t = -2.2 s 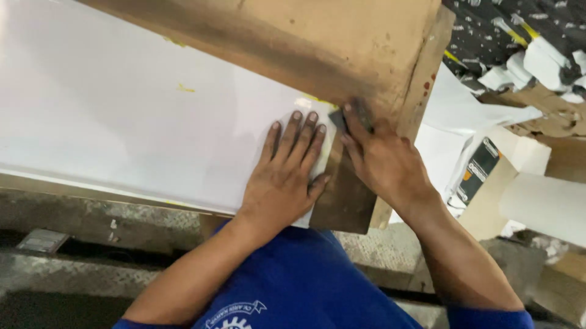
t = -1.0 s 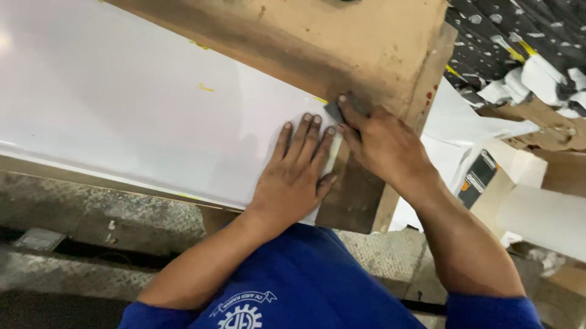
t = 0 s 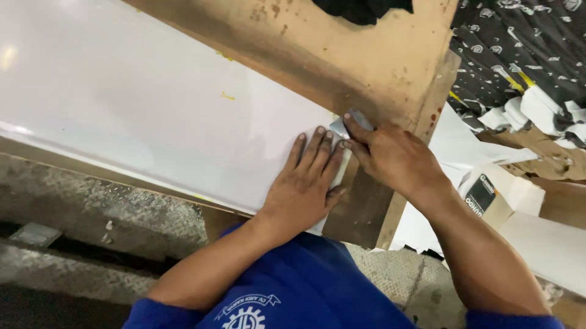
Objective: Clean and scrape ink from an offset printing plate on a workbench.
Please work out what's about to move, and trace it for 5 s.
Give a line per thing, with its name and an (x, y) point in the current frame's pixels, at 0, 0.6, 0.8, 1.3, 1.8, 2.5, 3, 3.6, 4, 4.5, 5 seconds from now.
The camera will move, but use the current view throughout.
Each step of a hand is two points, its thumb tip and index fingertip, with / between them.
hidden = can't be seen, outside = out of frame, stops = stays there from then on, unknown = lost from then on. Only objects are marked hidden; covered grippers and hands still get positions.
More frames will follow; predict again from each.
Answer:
metal scraper with black handle: (353, 125) (381, 138) (369, 141) (368, 139) (363, 147) (354, 148) (357, 145) (377, 145) (375, 146) (366, 145) (371, 144)
left hand: (339, 191)/(335, 144) (336, 189)/(331, 143) (337, 189)/(332, 142) (339, 190)/(337, 144) (339, 190)/(334, 141) (332, 189)/(335, 143) (335, 189)/(333, 141) (332, 191)/(342, 147) stops
right hand: (349, 144)/(345, 118) (380, 154)/(376, 128) (368, 159)/(370, 126) (359, 153)/(363, 127) (353, 158)/(359, 138) (344, 155)/(354, 137) (348, 146)/(358, 131) (371, 157)/(411, 123) (364, 164)/(382, 126) (352, 158)/(362, 136) (357, 153)/(365, 133)

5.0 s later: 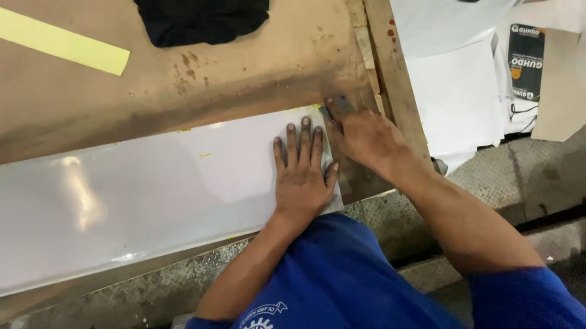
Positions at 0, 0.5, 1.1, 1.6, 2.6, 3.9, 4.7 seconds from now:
left hand: (337, 161)/(317, 126) (335, 164)/(317, 126) (334, 163)/(318, 121) (334, 165)/(320, 124) (335, 166)/(320, 125) (335, 166)/(320, 124) (340, 173)/(328, 129)
right hand: (330, 125)/(329, 102) (330, 111)/(330, 96) (327, 126)/(326, 101) (335, 107)/(332, 86) (327, 121)/(327, 96) (328, 122)/(328, 101) (327, 131)/(333, 118)

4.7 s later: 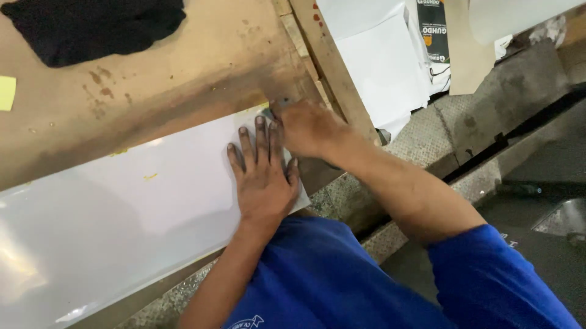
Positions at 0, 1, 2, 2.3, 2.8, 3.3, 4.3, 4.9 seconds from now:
metal scraper with black handle: (277, 110) (243, 106) (119, 172) (111, 175) (101, 178) (101, 170) (56, 167) (60, 170)
left hand: (295, 162)/(274, 122) (282, 163)/(256, 129) (175, 228)/(122, 218) (159, 235)/(124, 224) (147, 235)/(121, 224) (145, 233)/(117, 221) (141, 235)/(117, 225) (142, 238)/(114, 227)
right hand: (273, 124)/(276, 111) (260, 129)/(244, 108) (144, 187)/(124, 178) (133, 190)/(118, 180) (122, 193)/(106, 182) (115, 190)/(99, 180) (85, 176)/(61, 166) (82, 180)/(65, 168)

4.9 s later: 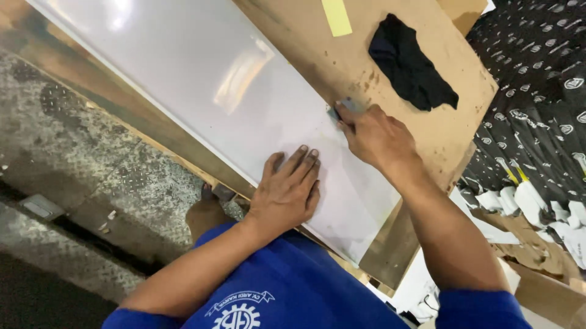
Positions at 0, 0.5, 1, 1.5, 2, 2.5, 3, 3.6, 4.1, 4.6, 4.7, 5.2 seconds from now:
metal scraper with black handle: (345, 111) (342, 116) (290, 70) (296, 71) (267, 46) (239, 22) (321, 105) (331, 115) (333, 123) (334, 125) (334, 120) (330, 120)
left hand: (317, 187)/(317, 163) (317, 185)/(316, 162) (314, 185)/(314, 160) (310, 186)/(308, 164) (305, 183)/(303, 161) (306, 185)/(304, 162) (311, 182)/(308, 159) (312, 180)/(311, 155) (315, 184)/(314, 160) (316, 183)/(318, 161) (322, 187)/(324, 166) (323, 186)/(325, 164)
right hand: (347, 129)/(342, 111) (333, 125)/(329, 107) (295, 81)/(291, 70) (293, 84)/(292, 70) (268, 54)/(265, 42) (248, 46)/(252, 34) (324, 125)/(323, 109) (334, 138)/(332, 123) (327, 140)/(324, 124) (332, 140)/(323, 120) (336, 134)/(323, 115) (336, 127)/(328, 119)

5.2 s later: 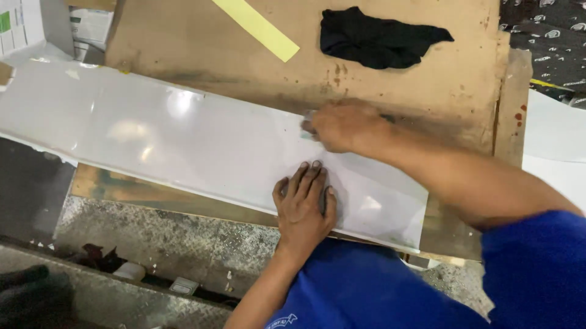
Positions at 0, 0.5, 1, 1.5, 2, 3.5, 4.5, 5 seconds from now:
metal scraper with black handle: (312, 125) (402, 141) (419, 160) (394, 152) (341, 149) (220, 97) (178, 87) (172, 82)
long glossy white plate: (174, 137) (174, 137) (174, 137) (191, 149) (221, 137) (193, 135) stops
left hand: (328, 189)/(321, 168) (333, 189)/(328, 170) (336, 196)/(331, 176) (362, 226)/(352, 198) (239, 167)/(223, 146) (232, 173)/(220, 153) (230, 178)/(217, 160) (233, 181)/(219, 161)
right hand: (319, 129)/(312, 124) (404, 158)/(393, 146) (417, 176)/(406, 161) (393, 171)/(384, 150) (344, 163)/(339, 145) (225, 108)/(219, 95) (183, 95)/(175, 84) (177, 90)/(179, 80)

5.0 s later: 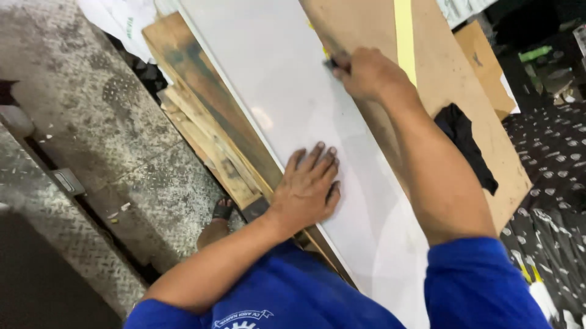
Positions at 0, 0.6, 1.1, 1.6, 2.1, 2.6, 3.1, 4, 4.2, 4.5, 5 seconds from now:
metal scraper with black handle: (336, 64) (330, 67) (315, 38) (314, 31) (316, 31) (322, 37) (336, 71) (333, 49) (339, 53) (334, 43) (347, 56)
left hand: (335, 186)/(334, 160) (337, 192)/(334, 165) (336, 192)/(333, 168) (335, 189)/(333, 169) (338, 190)/(336, 170) (342, 190)/(340, 168) (342, 190)/(340, 167) (345, 194)/(342, 172) (347, 194)/(344, 172) (345, 193)/(344, 172) (341, 191)/(340, 169)
right hand: (337, 74)/(339, 66) (332, 78)/(332, 71) (316, 49)/(329, 38) (314, 43)/(320, 37) (316, 43)/(319, 33) (322, 49)/(320, 40) (339, 83)/(337, 69) (335, 61)/(336, 50) (339, 66)/(343, 59) (330, 55)/(338, 51) (346, 70)/(360, 64)

